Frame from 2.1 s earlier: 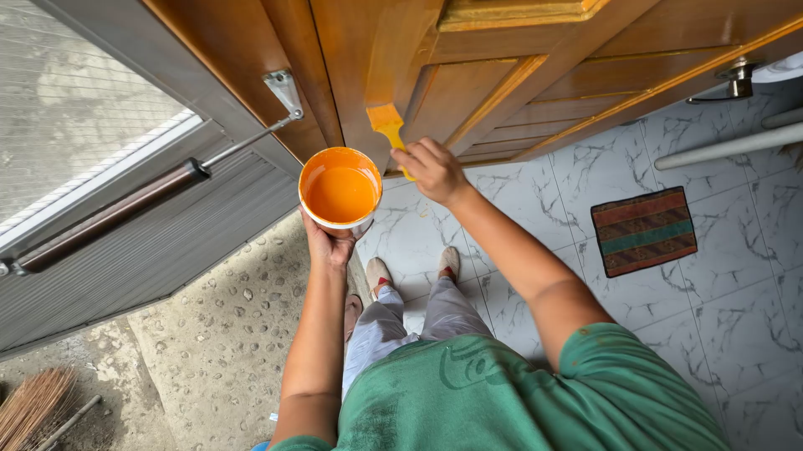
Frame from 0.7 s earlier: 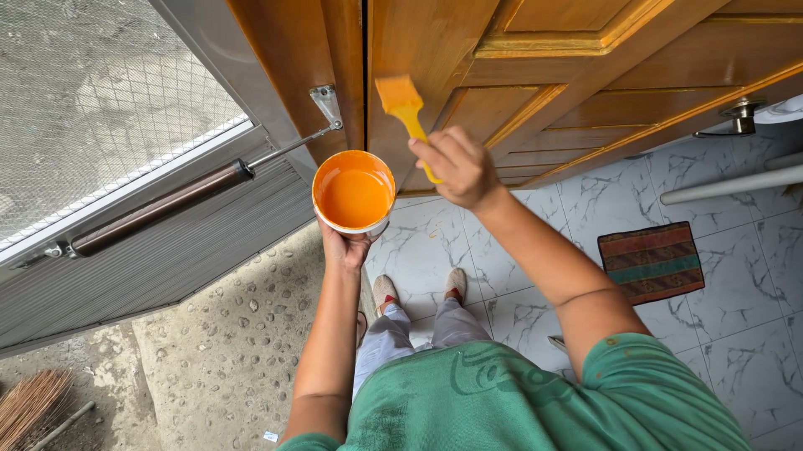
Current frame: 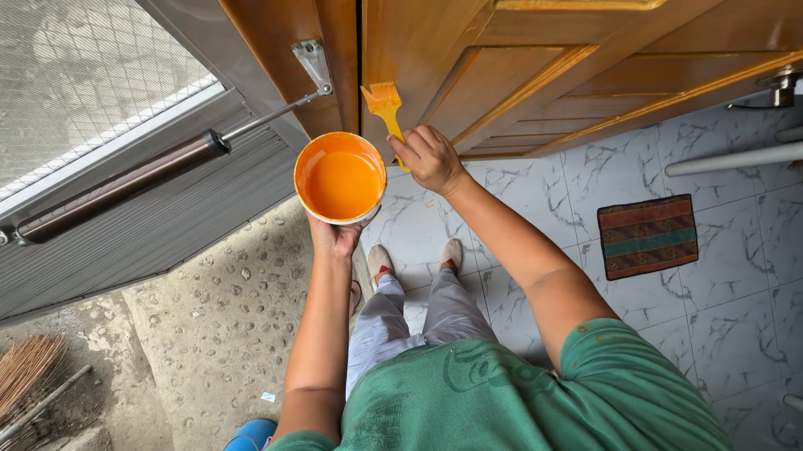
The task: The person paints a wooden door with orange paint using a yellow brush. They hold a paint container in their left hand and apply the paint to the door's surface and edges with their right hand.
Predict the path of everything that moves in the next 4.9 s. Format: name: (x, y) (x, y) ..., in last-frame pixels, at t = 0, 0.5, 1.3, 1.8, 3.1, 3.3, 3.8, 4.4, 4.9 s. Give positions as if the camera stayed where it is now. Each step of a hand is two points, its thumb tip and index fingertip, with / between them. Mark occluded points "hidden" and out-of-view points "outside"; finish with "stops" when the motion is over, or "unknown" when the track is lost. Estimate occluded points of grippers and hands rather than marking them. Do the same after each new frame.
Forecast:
orange paint container: (340, 180) (343, 178) (342, 184) (337, 187) (339, 187) (340, 184) (346, 178) (355, 163) (364, 148)
yellow paintbrush: (390, 119) (413, 80) (417, 117) (486, 93) (415, 141) (431, 139) (449, 105) outside outside
left hand: (307, 185)/(334, 168) (311, 184)/(338, 169) (319, 186)/(341, 175) (317, 187)/(339, 176) (319, 187)/(340, 177) (318, 185)/(342, 175) (322, 177)/(346, 165) (318, 161)/(346, 149) (321, 160)/(350, 146)
right hand: (398, 150)/(389, 135) (418, 127)/(414, 110) (422, 148)/(417, 134) (496, 153)/(499, 139) (423, 169)/(416, 155) (440, 175)/(438, 156) (449, 144)/(449, 125) (492, 64)/(499, 37) outside

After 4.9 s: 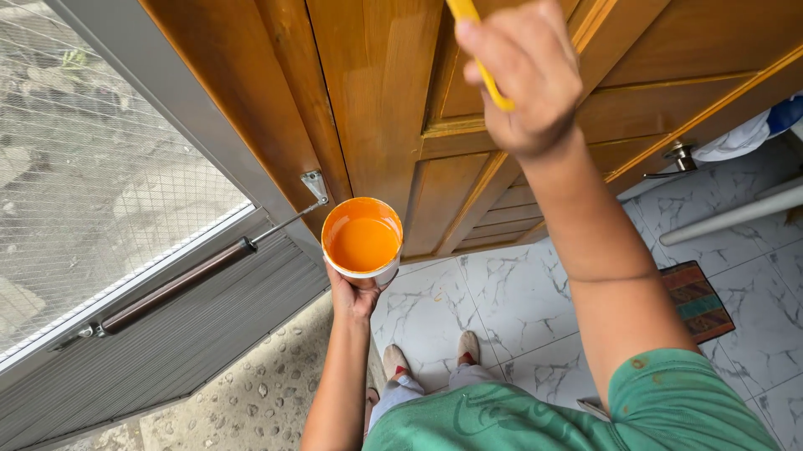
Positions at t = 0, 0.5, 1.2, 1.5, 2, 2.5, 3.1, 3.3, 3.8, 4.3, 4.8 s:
orange paint container: (361, 241) (357, 220) (323, 196) (310, 173) (288, 174) (290, 174) (270, 163) (266, 166) (267, 168) (269, 164) (268, 159)
yellow paintbrush: (472, 31) (412, 119) (376, 64) (358, 77) outside outside outside (380, 21) outside outside outside
left hand: (325, 256)/(350, 241) (318, 241)/(343, 225) (283, 218)/(312, 194) (271, 204)/(302, 180) (247, 207)/(282, 177) (248, 203)/(279, 175) (230, 190)/(262, 157) (230, 195)/(254, 168) (230, 192)/(254, 166) (231, 183)/(262, 155) (226, 180)/(259, 154)
right hand: (475, 56)/(473, 30) (427, 151)/(420, 136) (404, 111)/(385, 88) (377, 120)/(360, 98) (363, 60)/(343, 28) (398, 56)/(371, 19) (434, 34)/outside (390, 79)/(380, 46) (397, 57)/(385, 21) outside outside

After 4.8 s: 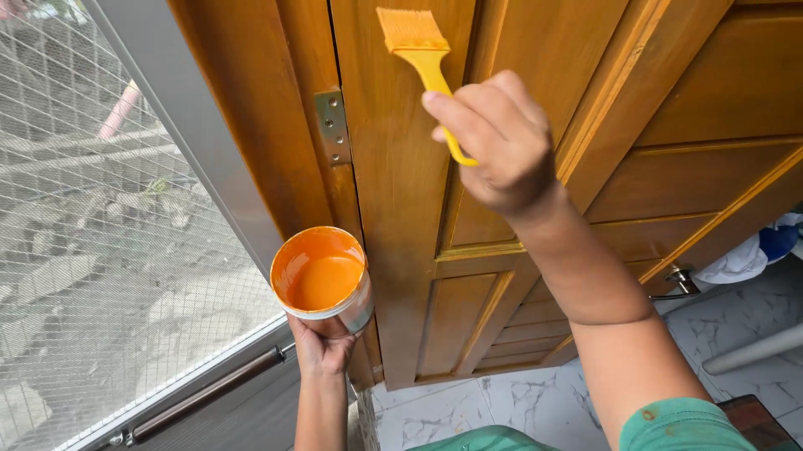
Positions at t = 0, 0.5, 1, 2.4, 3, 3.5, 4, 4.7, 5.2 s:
orange paint container: (321, 278) (322, 271) (321, 271) (327, 293) (326, 296) (321, 299) (326, 302) (329, 318) (341, 339)
yellow paintbrush: (429, 75) (395, 86) (399, 213) (444, 216) (408, 275) (391, 260) (428, 242) (426, 271) (419, 295)
left hand: (284, 296)/(313, 273) (281, 294)/(316, 271) (281, 292)/(313, 264) (293, 314)/(321, 294) (295, 318)/(320, 298) (291, 323)/(322, 301) (300, 327)/(330, 306) (315, 330)/(339, 314) (328, 343)/(347, 330)
right hand: (446, 128)/(441, 104) (411, 134)/(400, 112) (418, 239)/(409, 227) (436, 258)/(447, 233) (408, 309)/(406, 287) (393, 292)/(389, 275) (427, 288)/(428, 267) (432, 309)/(430, 290) (423, 323)/(419, 306)

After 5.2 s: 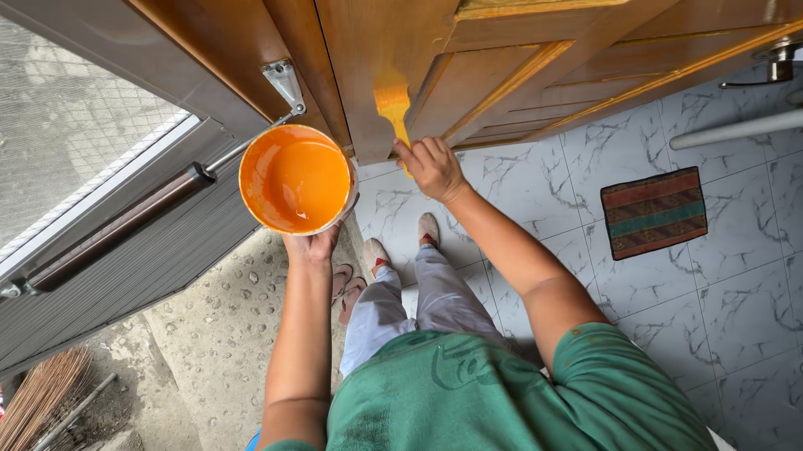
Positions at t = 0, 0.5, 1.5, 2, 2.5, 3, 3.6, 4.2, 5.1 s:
orange paint container: (297, 179) (306, 188) (343, 185) (367, 172) (367, 172) (367, 168) (383, 153) (395, 152) (387, 153)
yellow paintbrush: (398, 123) (397, 143) (464, 111) (529, 85) (552, 71) (552, 79) (564, 74) (659, 38) (526, 97)
left hand: (281, 186)/(305, 166) (287, 193)/(305, 174) (327, 184)/(345, 167) (350, 170)/(371, 155) (349, 168)/(370, 152) (353, 165)/(376, 151) (361, 150)/(392, 133) (375, 150)/(405, 139) (369, 152)/(399, 139)
right hand: (401, 159)/(397, 139) (406, 183)/(399, 162) (474, 151)/(479, 143) (535, 113)/(539, 100) (562, 101)/(567, 89) (560, 103)/(566, 92) (569, 99)/(577, 86) (630, 95)/(648, 82) (542, 121)/(543, 107)

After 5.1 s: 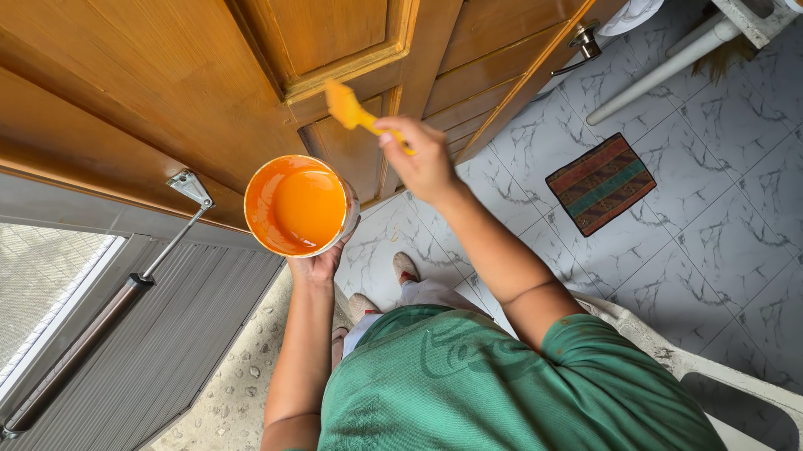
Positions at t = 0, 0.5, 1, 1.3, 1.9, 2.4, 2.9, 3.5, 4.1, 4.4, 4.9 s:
orange paint container: (300, 207) (301, 203) (303, 201) (303, 201) (299, 204) (277, 215) (258, 221) (258, 216) (270, 213) (275, 209) (278, 209)
yellow paintbrush: (365, 119) (420, 77) (424, 80) (421, 76) (386, 110) (406, 84) (379, 99) (388, 97) (374, 93) (409, 78) (402, 70)
left hand: (281, 211)/(309, 192) (281, 208)/(309, 189) (282, 205)/(311, 187) (281, 205)/(311, 187) (277, 208)/(306, 188) (258, 220)/(286, 197) (245, 230)/(270, 208) (236, 224)/(266, 199) (254, 218)/(281, 197) (261, 215)/(286, 198) (263, 215)/(290, 197)
right hand: (387, 132)/(383, 121) (435, 85)/(432, 77) (426, 91)/(432, 79) (419, 88)/(431, 75) (401, 120)/(399, 111) (414, 107)/(412, 99) (397, 122)/(393, 115) (404, 119)/(401, 114) (387, 108)/(384, 101) (424, 112)/(422, 104) (410, 110)/(409, 99)

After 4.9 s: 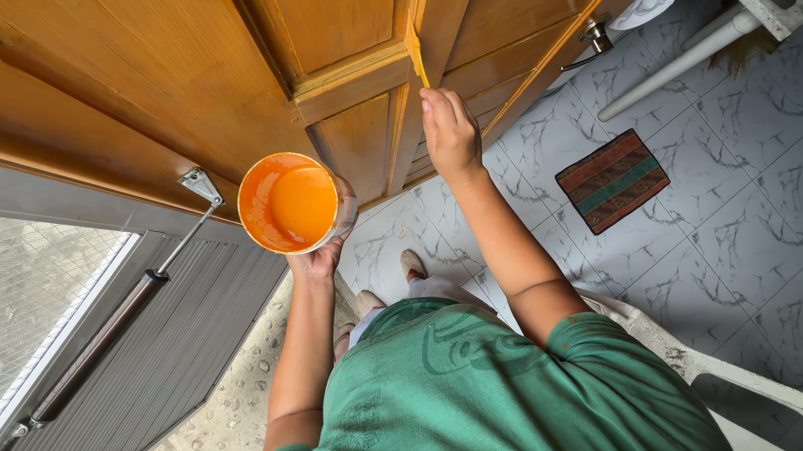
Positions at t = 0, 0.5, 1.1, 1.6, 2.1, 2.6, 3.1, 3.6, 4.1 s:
orange paint container: (295, 203) (294, 202) (293, 201) (292, 202) (293, 201) (309, 191) (316, 174) (316, 156) (310, 152)
yellow paintbrush: (418, 60) (421, 78) (415, 50) (418, 36) (453, 62) (437, 31) outside (431, 65) (437, 21)
left hand: (281, 209)/(307, 191) (281, 208)/(306, 190) (279, 207)/(302, 191) (280, 209)/(306, 191) (278, 208)/(305, 189) (294, 185)/(322, 168) (295, 176)/(324, 158) (287, 163)/(321, 144) (282, 157)/(318, 139)
right hand: (426, 100)/(425, 89) (427, 97)/(431, 87) (418, 55)/(420, 48) (418, 32)/(417, 31) (464, 58)/(462, 58) (431, 70)/(438, 48) outside (430, 80)/(436, 63) (440, 52)/(446, 37)

